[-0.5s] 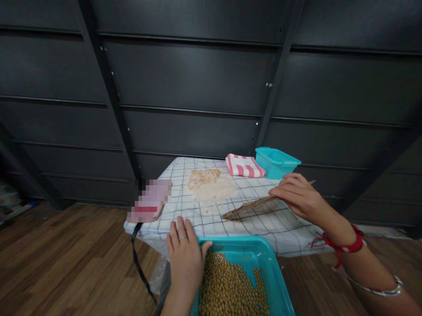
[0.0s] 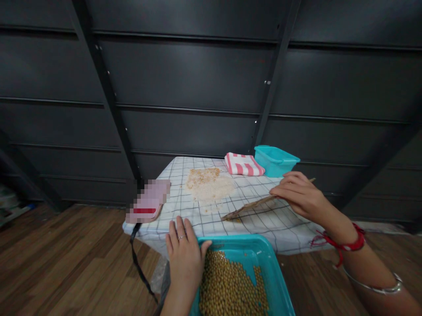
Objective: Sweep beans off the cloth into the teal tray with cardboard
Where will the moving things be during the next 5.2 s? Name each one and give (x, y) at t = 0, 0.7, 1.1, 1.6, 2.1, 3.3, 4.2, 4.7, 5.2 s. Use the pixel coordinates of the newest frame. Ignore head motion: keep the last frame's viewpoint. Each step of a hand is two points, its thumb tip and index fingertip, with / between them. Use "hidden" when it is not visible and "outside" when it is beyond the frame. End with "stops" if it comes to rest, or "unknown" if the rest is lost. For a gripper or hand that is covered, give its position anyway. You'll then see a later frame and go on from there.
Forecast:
brown cardboard piece: (265, 202) (276, 205) (276, 215) (267, 209) (258, 202) (254, 207) (260, 200) (255, 189) (255, 187)
right hand: (281, 193)/(269, 196) (289, 200)/(274, 200) (292, 211)/(276, 214) unknown

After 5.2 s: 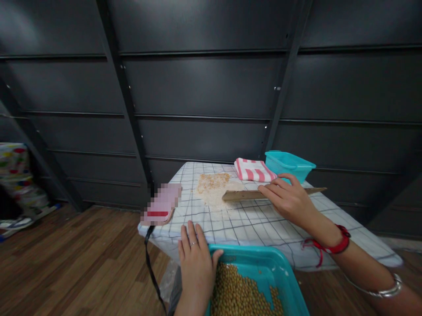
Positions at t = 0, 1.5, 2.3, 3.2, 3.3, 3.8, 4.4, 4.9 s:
brown cardboard piece: (269, 193) (277, 205) (277, 210) (292, 225) (293, 225) (297, 230) (295, 233) (273, 211)
right hand: (270, 190)/(259, 191) (281, 202)/(269, 203) (285, 208)/(272, 207) (314, 223)/(293, 226) (316, 224)/(293, 227) (324, 232)/(300, 234) (324, 230)/(301, 235) (278, 213)/(268, 212)

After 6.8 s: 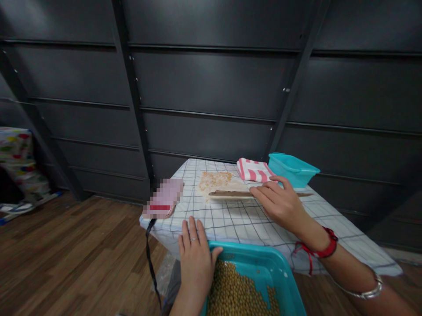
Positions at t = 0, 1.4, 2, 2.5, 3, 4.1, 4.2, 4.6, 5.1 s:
brown cardboard piece: (258, 194) (257, 208) (273, 223) (272, 188) (259, 172) (264, 174) (264, 175) (267, 172) (263, 174)
left hand: (216, 241)/(200, 221) (216, 241)/(199, 221) (216, 240)/(199, 221) (216, 240)/(200, 221) (222, 240)/(205, 220) (227, 241)/(212, 218) stops
right hand: (259, 193)/(250, 191) (267, 213)/(256, 213) (299, 222)/(279, 222) (281, 182)/(274, 180) (253, 165)/(248, 163) (257, 168)/(251, 165) (257, 168)/(251, 167) (260, 167)/(254, 163) (264, 169)/(253, 167)

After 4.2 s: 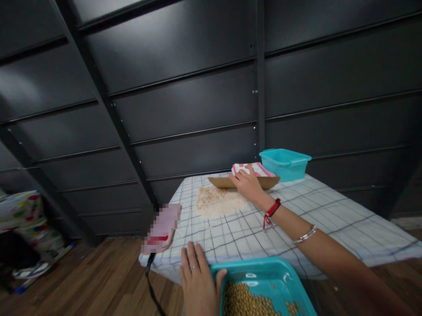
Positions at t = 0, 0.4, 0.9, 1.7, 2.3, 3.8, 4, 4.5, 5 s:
brown cardboard piece: (244, 183) (245, 180) (240, 183) (239, 183) (236, 187) (236, 193) (236, 192) (235, 195) (234, 200)
loose yellow beans: (212, 195) (212, 195) (212, 196) (216, 198) (220, 202) (223, 210) (224, 211) (225, 214) (227, 217)
right hand: (235, 178)/(230, 178) (237, 177)/(231, 174) (239, 178)/(230, 178) (238, 179)/(229, 179) (238, 180)/(229, 181) (237, 185)/(228, 187) (236, 184)/(230, 186) (236, 187)/(228, 188) (230, 192)/(226, 193)

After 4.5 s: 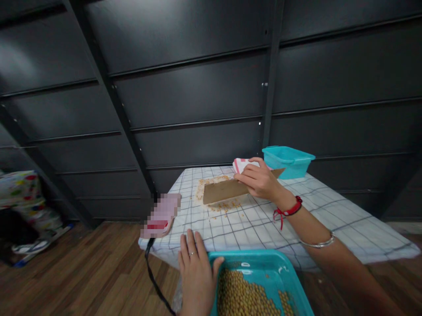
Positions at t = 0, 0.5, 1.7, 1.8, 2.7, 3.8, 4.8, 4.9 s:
brown cardboard piece: (241, 186) (240, 191) (230, 193) (230, 195) (237, 200) (241, 201) (248, 202) (249, 202)
loose yellow beans: (225, 205) (225, 209) (223, 212) (223, 212) (222, 216) (225, 221) (222, 218) (222, 218)
right hand: (242, 178)/(234, 180) (237, 183)/(232, 184) (223, 187)/(220, 188) (224, 190)/(221, 191) (240, 195)/(235, 198) (251, 194)/(243, 201) (261, 196)/(251, 201) (263, 195)/(253, 200)

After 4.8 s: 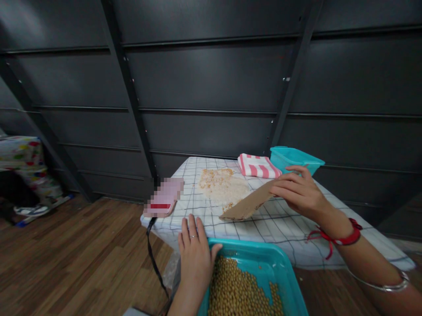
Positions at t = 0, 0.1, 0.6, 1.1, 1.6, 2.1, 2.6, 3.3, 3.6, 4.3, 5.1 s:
brown cardboard piece: (264, 193) (265, 194) (265, 195) (263, 196) (275, 197) (279, 205) (266, 198) (274, 197) (272, 193) (272, 198) (273, 193)
right hand: (279, 189)/(267, 193) (281, 189)/(270, 192) (280, 191)/(269, 196) (277, 192)/(269, 196) (293, 193)/(284, 196) (298, 203)/(288, 206) (276, 194)/(270, 195) (285, 191)/(277, 193) (281, 188)/(275, 190) (284, 193)/(275, 196) (284, 189)/(278, 191)

